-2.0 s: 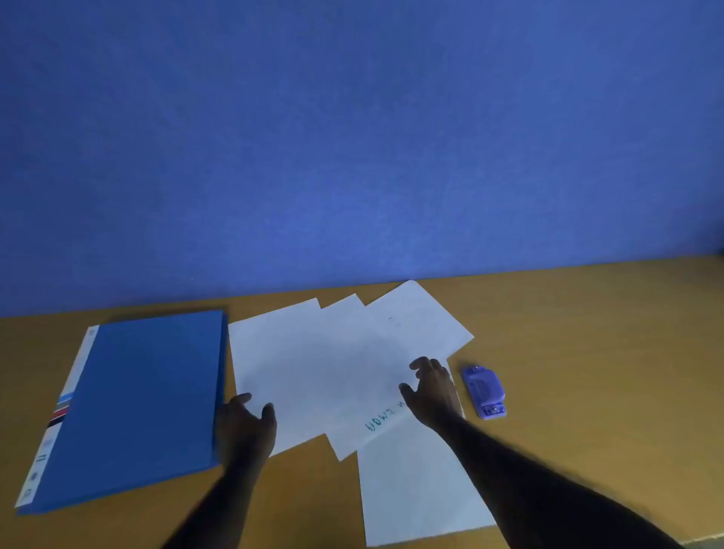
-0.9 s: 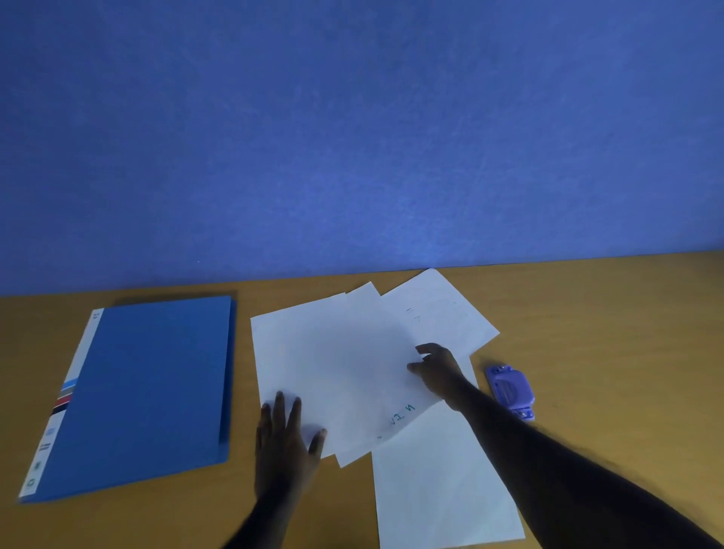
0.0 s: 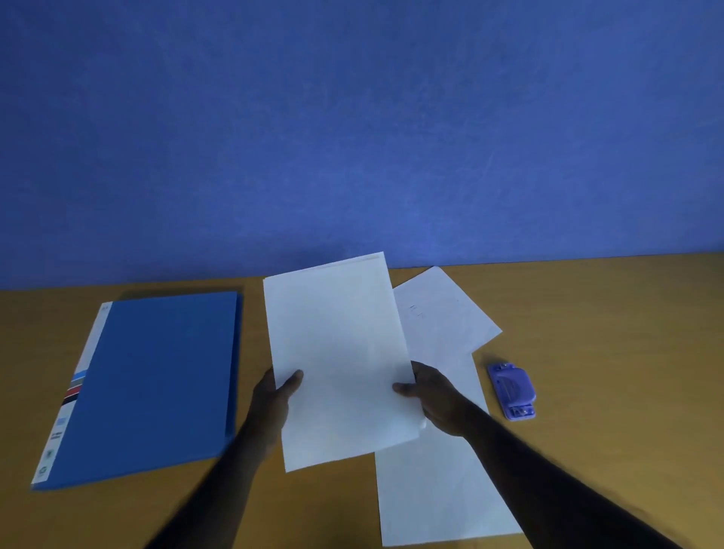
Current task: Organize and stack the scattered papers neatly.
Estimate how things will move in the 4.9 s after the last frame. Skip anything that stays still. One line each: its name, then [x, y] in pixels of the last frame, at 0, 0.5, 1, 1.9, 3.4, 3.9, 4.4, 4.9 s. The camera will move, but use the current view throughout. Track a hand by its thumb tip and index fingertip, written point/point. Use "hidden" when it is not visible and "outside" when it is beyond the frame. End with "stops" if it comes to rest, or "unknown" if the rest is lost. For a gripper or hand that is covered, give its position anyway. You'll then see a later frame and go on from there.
white paper sheets: [342, 360] [331, 379] [320, 398] [359, 397] [318, 413] [322, 409] [382, 410] [396, 345]
white sheet with faint marks: [436, 323] [429, 324] [422, 325] [376, 389] hidden hidden hidden hidden
blank white sheet: [439, 464] [439, 464] [439, 464] [439, 464] [460, 416] [420, 388] [388, 417] hidden

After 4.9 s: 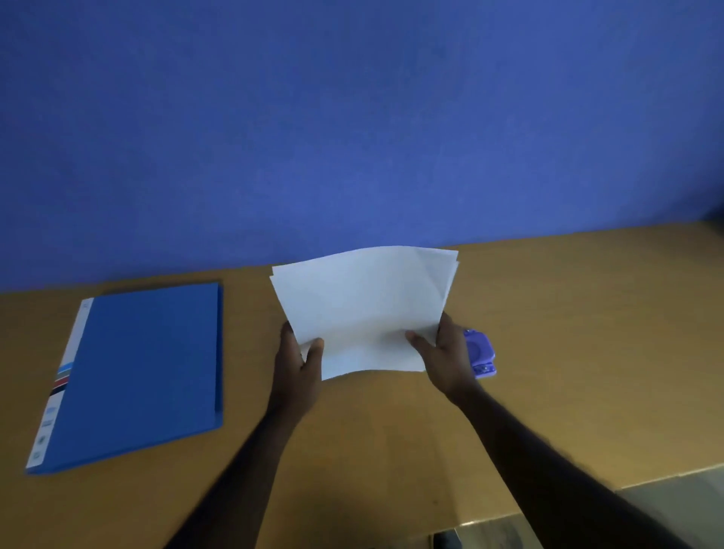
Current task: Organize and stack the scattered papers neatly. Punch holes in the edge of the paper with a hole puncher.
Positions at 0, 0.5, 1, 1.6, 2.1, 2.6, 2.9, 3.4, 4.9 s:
white paper sheets: [366, 311] [368, 329] [372, 352] [390, 386] [405, 370] [416, 367] [416, 364] [424, 359] [425, 363]
left hand: [319, 338]/[311, 316] [323, 364]/[316, 351] [321, 365]/[314, 355] [346, 387]/[342, 376] [366, 371]/[362, 360] [381, 368]/[375, 360] [382, 366]/[375, 360] [390, 358]/[382, 351] [390, 363]/[384, 357]
right hand: [410, 333]/[416, 310] [412, 347]/[411, 330] [418, 356]/[416, 352] [449, 388]/[436, 391] [497, 347]/[497, 345] [491, 357]/[487, 349] [489, 355]/[487, 348] [488, 355]/[485, 351] [479, 348]/[507, 363]

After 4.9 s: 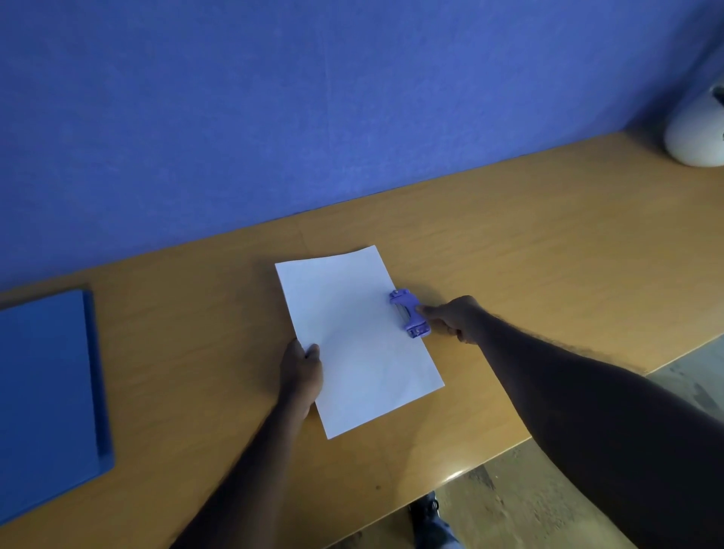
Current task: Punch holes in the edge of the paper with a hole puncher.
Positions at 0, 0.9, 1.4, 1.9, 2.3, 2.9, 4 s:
white paper sheets: [353, 336] [354, 338] [298, 356] [290, 415] [280, 329] [313, 359] [298, 360]
left hand: [312, 345]/[308, 338] [314, 344]/[305, 337] [252, 372]/[249, 357] [266, 357]/[276, 347] [307, 348]/[293, 343] [248, 369]/[255, 387] [101, 424]/[97, 412]
right hand: [409, 309]/[441, 318] [412, 308]/[441, 323] [394, 335]/[400, 347] [229, 339]/[252, 361] [294, 314]/[290, 317] [342, 330]/[333, 331] [298, 344]/[304, 327]

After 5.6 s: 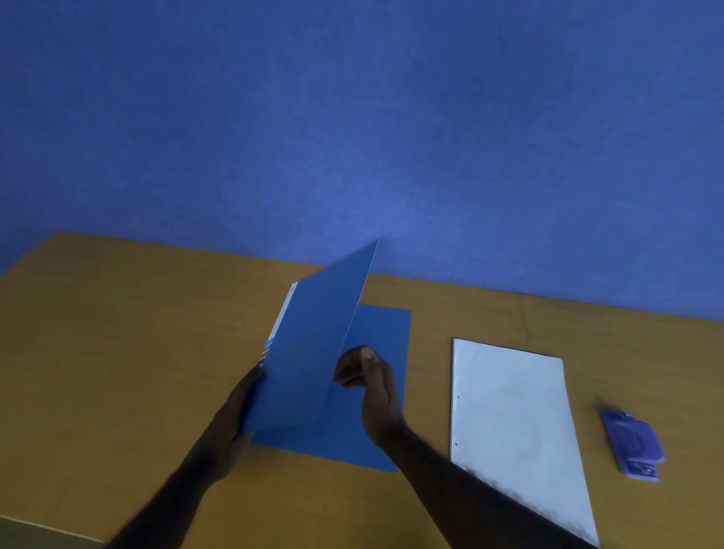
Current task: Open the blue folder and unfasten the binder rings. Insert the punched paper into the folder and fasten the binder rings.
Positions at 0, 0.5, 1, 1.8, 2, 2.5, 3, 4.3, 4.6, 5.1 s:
blue ring binder folder: hidden [280, 370] [283, 372] [295, 376] [296, 377] [293, 376] [291, 376] [281, 373] stops

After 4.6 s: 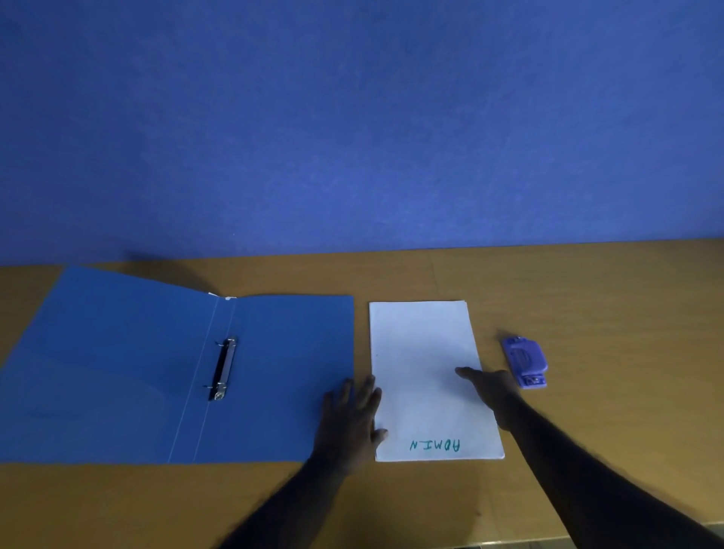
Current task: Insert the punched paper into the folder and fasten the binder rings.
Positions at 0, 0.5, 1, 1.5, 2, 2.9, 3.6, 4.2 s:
white paper sheets: [428, 377] [429, 376] [426, 334] [449, 336] [412, 337] [265, 352] [274, 355] [276, 360]
left hand: [385, 428]/[377, 386] [385, 429]/[377, 387] [374, 344]/[366, 329] [382, 362]/[381, 364] [352, 346]/[356, 351] [185, 354]/[172, 378] [221, 339]/[209, 356] [219, 340]/[208, 363]
right hand: [450, 367]/[472, 385] [464, 381]/[472, 377] [470, 360]/[467, 345] [477, 363]/[481, 347] [460, 351]/[455, 338] [305, 355]/[302, 342] [307, 347]/[301, 337] [308, 355]/[306, 345]

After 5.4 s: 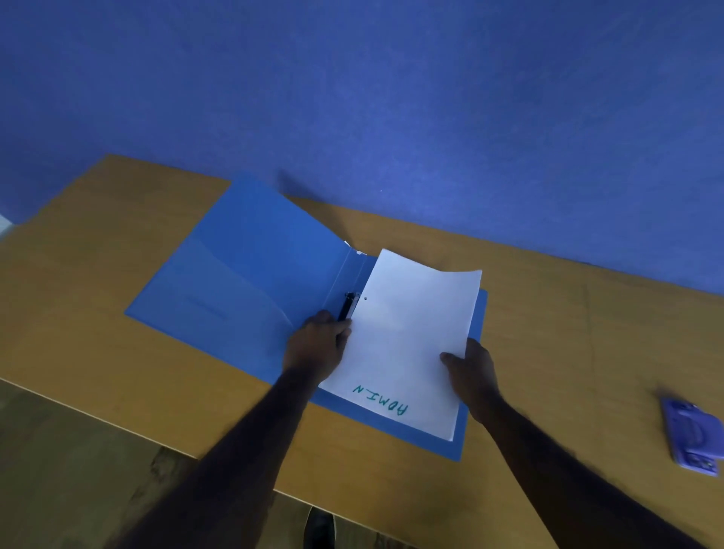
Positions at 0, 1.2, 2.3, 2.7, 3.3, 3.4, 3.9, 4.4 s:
white paper sheets: [408, 343] [403, 324] stops
left hand: [346, 328]/[349, 321] [360, 318]/[357, 284] [360, 289]/[356, 295] [356, 291]/[355, 295] [350, 285]/[353, 296] [350, 286]/[352, 296] [357, 283]/[354, 295] [358, 282]/[354, 299]
right hand: [447, 355]/[447, 343] [444, 336]/[441, 326] [445, 330]/[442, 321] [444, 327]/[440, 320] [443, 322]/[441, 319] [443, 320]/[442, 320] [443, 325]/[440, 325] [447, 323]/[443, 326]

